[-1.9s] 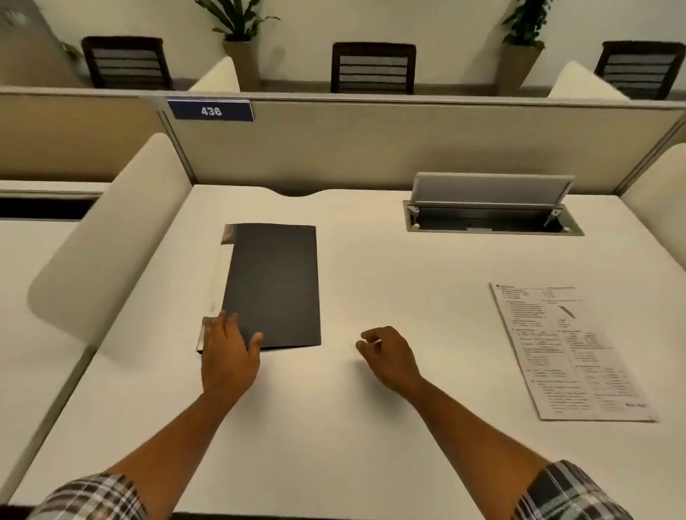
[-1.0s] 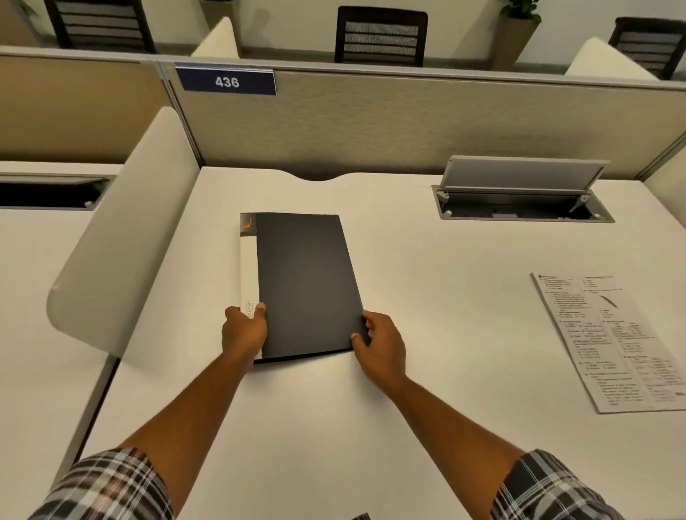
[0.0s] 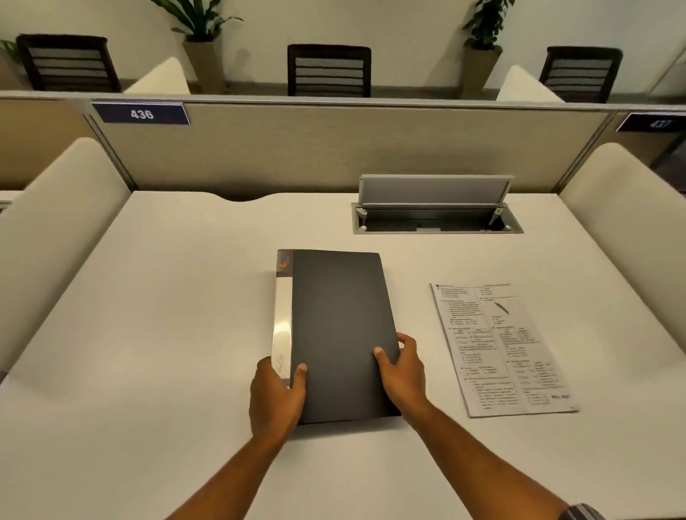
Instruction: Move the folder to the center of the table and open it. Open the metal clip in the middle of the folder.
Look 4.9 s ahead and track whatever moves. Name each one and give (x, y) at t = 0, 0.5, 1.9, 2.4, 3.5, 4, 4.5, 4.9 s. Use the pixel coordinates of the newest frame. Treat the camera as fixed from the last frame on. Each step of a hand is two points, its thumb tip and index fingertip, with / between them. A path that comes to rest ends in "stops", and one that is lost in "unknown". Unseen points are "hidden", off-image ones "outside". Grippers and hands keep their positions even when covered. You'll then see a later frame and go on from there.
black clip folder: (336, 332) (361, 344) (365, 341) (349, 350) (303, 354) (299, 350) (293, 346) (289, 343)
left hand: (304, 366)/(280, 364) (339, 385)/(298, 372) (350, 422)/(312, 369) (294, 414)/(288, 400) (248, 419)/(198, 422) (265, 398)/(244, 380) (311, 369)/(287, 329) (309, 374)/(282, 334)
right hand: (379, 347)/(396, 335) (399, 364)/(417, 346) (421, 337)/(399, 348) (368, 393)/(374, 354) (367, 395)/(374, 355) (369, 377)/(373, 353) (314, 347)/(327, 339) (294, 348)/(324, 334)

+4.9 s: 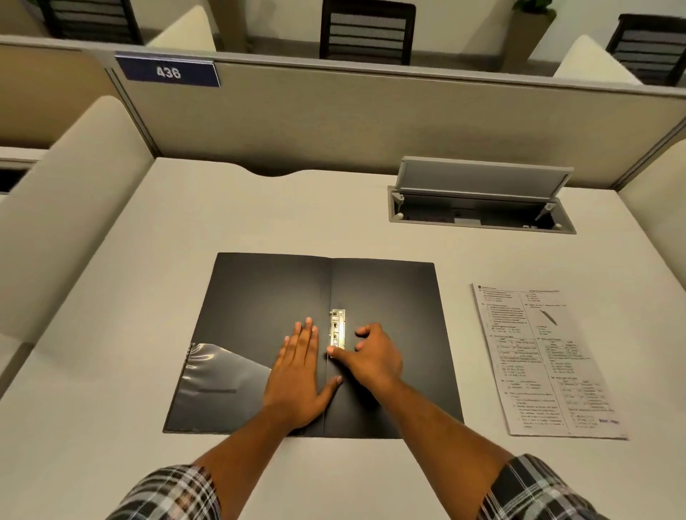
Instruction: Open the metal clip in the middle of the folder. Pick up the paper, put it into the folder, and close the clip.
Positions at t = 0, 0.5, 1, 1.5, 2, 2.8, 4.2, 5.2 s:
left hand: (340, 373)/(313, 327) (338, 371)/(311, 327) (338, 370)/(310, 327) (339, 368)/(311, 326) (339, 370)/(310, 326) (340, 370)/(311, 326) (423, 348)/(406, 309) (507, 392)/(501, 339)
right hand: (326, 345)/(357, 331) (326, 344)/(353, 331) (327, 342)/(349, 331) (327, 343)/(345, 335) (326, 346)/(345, 336) (329, 314)/(326, 328) (468, 321)/(462, 320) (542, 322)/(556, 283)

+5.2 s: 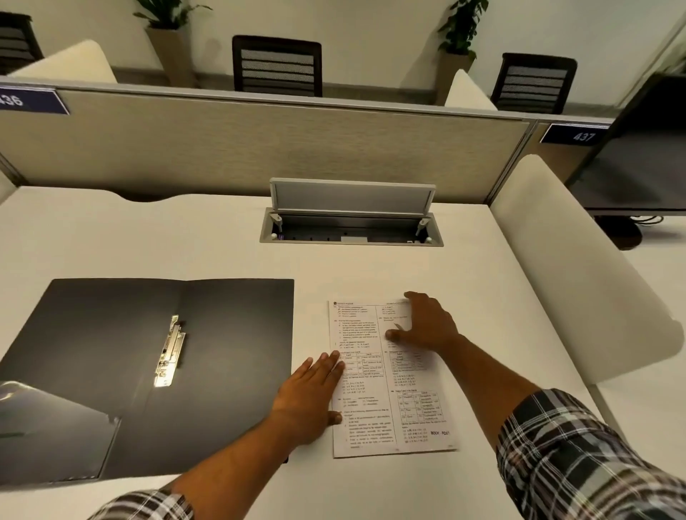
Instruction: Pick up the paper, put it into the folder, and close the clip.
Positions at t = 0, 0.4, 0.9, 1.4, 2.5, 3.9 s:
stack of printed papers: (389, 374) (387, 375) (383, 363) (355, 305) (305, 336) (238, 362)
left hand: (344, 411)/(342, 355) (344, 412)/(342, 355) (347, 401)/(335, 348) (302, 298)/(301, 280) (253, 316)/(257, 313) (125, 375)/(129, 343)
right hand: (386, 335)/(407, 295) (391, 326)/(416, 292) (411, 337)/(411, 329) (391, 302)/(403, 286) (339, 337)/(338, 330) (259, 368)/(264, 362)

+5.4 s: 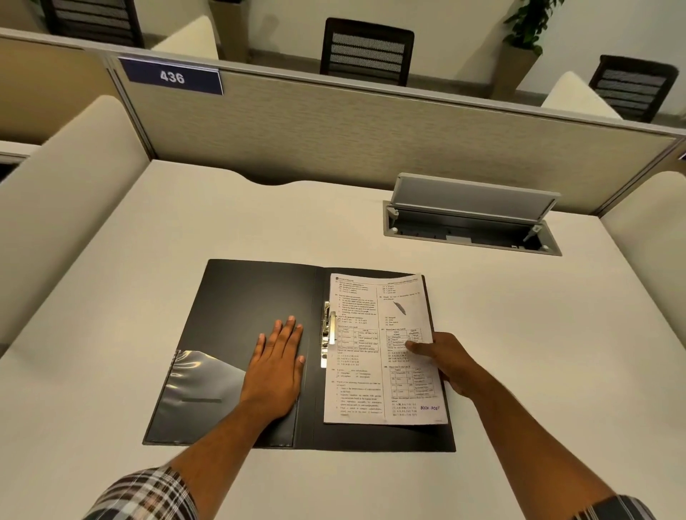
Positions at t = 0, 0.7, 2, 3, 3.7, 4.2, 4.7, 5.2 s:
left hand: (305, 354)/(296, 322) (308, 323)/(301, 306) (330, 297)/(333, 297) (360, 290)/(368, 271) (360, 292)/(368, 272) (361, 292)/(368, 270) (298, 325)/(296, 305) (297, 355)/(286, 324)
right hand: (403, 344)/(405, 340) (433, 332)/(438, 326) (422, 312)/(420, 311) (388, 427)/(392, 378) (385, 425)/(389, 381) (386, 424)/(389, 381) (367, 354)/(374, 341) (328, 297)/(326, 295)

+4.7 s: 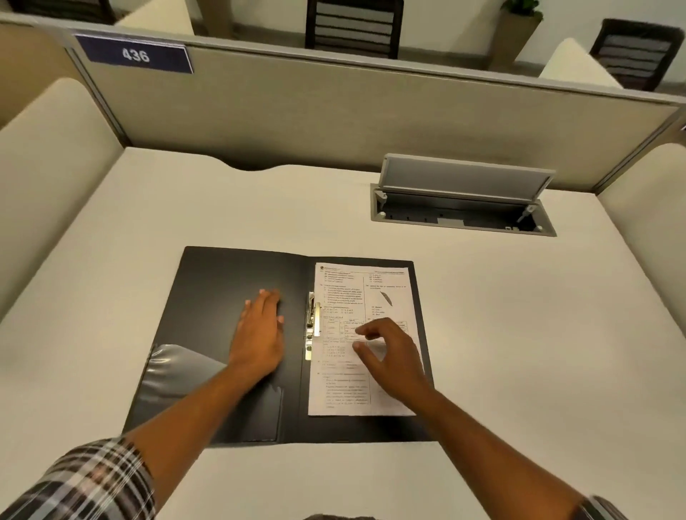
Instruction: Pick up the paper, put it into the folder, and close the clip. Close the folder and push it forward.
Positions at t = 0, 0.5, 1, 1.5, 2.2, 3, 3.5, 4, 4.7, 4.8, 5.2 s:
black clip folder: (294, 343) (294, 345) (292, 344) (290, 344) (292, 343) (293, 344) (292, 343) (292, 346) (305, 345) (308, 346) (351, 352)
left hand: (280, 318)/(277, 297) (279, 348)/(267, 317) (280, 349)/(268, 317) (279, 350)/(269, 317) (277, 350)/(268, 318) (277, 351)/(268, 319) (244, 336)/(232, 307) (143, 358)/(138, 351) (136, 310)/(132, 314) (154, 300)/(150, 306) (278, 306)/(291, 314)
right hand: (350, 346)/(357, 332) (311, 287)/(309, 285) (302, 290)/(307, 291) (298, 327)/(298, 330) (303, 352)/(314, 341) (306, 348)/(319, 340) (405, 337)/(415, 336) (420, 334)/(426, 353) (418, 337)/(421, 338) (419, 337)/(423, 340) (426, 341)/(428, 341)

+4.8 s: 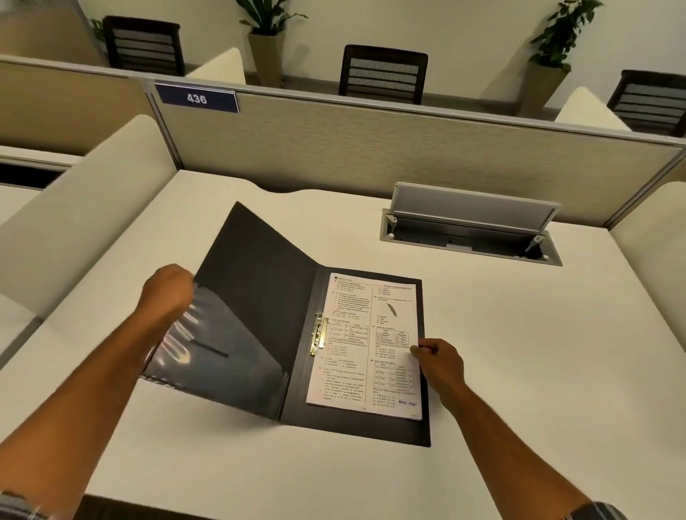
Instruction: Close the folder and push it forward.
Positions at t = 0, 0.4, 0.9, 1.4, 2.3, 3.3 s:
black clip folder: (308, 341) (346, 349) (368, 348) (371, 349) (346, 307) (334, 239)
left hand: (184, 283)/(180, 289) (281, 295)/(292, 303) (328, 357)/(318, 340) (328, 351)/(309, 348) (297, 303)/(288, 301) (297, 236)/(287, 236)
right hand: (413, 346)/(416, 349) (418, 349)/(420, 349) (436, 348)/(433, 371) (413, 377)/(429, 357) (399, 317)/(398, 319) (372, 242)/(378, 244)

